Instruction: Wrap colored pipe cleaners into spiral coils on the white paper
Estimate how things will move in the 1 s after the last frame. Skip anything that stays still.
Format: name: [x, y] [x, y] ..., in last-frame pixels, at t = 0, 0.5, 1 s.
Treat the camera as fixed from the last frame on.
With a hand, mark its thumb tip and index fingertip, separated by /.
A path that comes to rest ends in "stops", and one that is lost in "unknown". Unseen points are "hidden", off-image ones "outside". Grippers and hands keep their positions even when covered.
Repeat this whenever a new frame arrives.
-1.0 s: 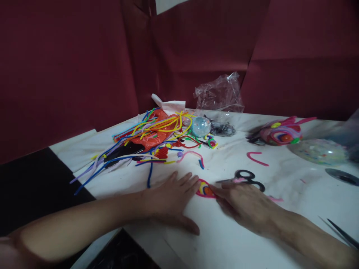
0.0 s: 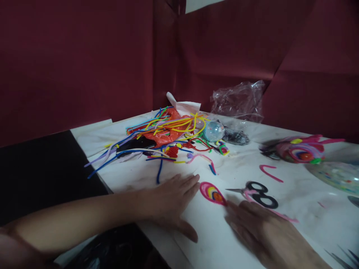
left hand: [202, 245]/[201, 185] [207, 247]/[199, 195] [213, 236]/[203, 192]
right hand: [237, 218]/[224, 211] [230, 217]/[219, 204] [224, 214]/[218, 205]

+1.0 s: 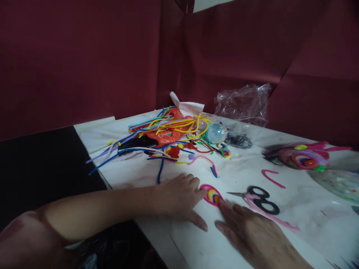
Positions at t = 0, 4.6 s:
multicolored teardrop pipe cleaner coil: [213, 196] [218, 211]
white paper sheet: [216, 241] [212, 221]
left hand: [213, 238]/[204, 194] [153, 268]/[175, 226]
right hand: [225, 217]/[219, 208] [262, 197]/[249, 190]

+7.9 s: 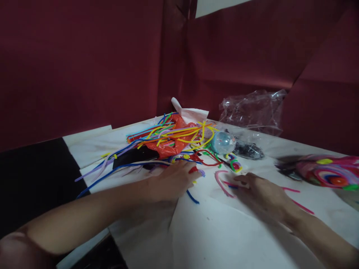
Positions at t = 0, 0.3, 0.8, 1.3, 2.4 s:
red fuzzy pipe cleaner piece: [193, 170] [189, 166] [196, 168] [202, 172] [203, 220]
left hand: [193, 181]/[197, 178] [188, 168]/[188, 168] [195, 165]/[198, 165] [195, 177]/[203, 169] [211, 218]/[208, 225]
right hand: [243, 187]/[235, 183] [234, 187]/[235, 189] unknown

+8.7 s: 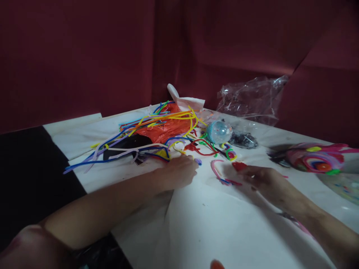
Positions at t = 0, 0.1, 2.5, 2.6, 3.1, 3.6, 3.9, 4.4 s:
orange pipe cleaner coil: [217, 265] [217, 265] [217, 265] [233, 249] [234, 246] [235, 248] [234, 249] [231, 248]
left hand: [195, 174]/[196, 177] [194, 167]/[194, 173] outside/[218, 238] outside/[221, 251] outside/[235, 262] outside outside outside
right hand: [235, 173]/[239, 179] [229, 180]/[234, 184] outside/[239, 252] outside/[237, 251] outside/[242, 257] outside/[238, 247] outside/[236, 254] outside/[231, 255]

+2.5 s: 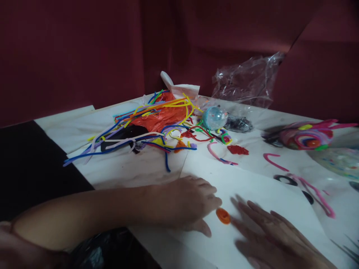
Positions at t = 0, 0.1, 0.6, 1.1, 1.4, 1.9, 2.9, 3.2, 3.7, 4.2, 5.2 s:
short blue pipe cleaner: [225, 161] [225, 161] [225, 161] [225, 161] [225, 161] [225, 161] [225, 161] [225, 161] [223, 160] [233, 164] [228, 205]
left hand: [214, 236]/[211, 209] [217, 248]/[214, 219] outside/[225, 226] outside/[216, 235] outside/[213, 235] outside/[211, 243] [210, 260]/[206, 241] [204, 257]/[206, 243] [196, 207]/[194, 204] [210, 180]/[208, 175] [221, 210]/[214, 207]
right hand: [250, 249]/[229, 218] [247, 248]/[227, 218] [254, 251]/[232, 222] [247, 250]/[229, 215] [245, 251]/[227, 220] [242, 251]/[222, 222] [243, 245]/[225, 217] unknown

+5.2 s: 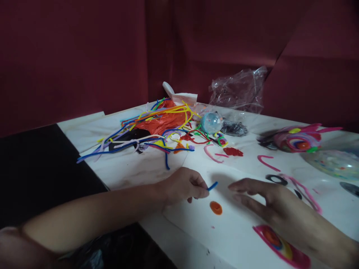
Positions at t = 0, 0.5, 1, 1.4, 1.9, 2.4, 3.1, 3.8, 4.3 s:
short blue pipe cleaner: [212, 187] [206, 203] [208, 202] [205, 200] [212, 203] [218, 202] [203, 184] [199, 202] [208, 210]
left hand: [211, 197]/[205, 195] [202, 215]/[200, 211] [214, 220]/[205, 215] [208, 215]/[202, 211] [213, 217]/[208, 203] [219, 203]/[215, 196] [207, 202]/[210, 203] [202, 207]/[209, 210] [202, 199]/[207, 194]

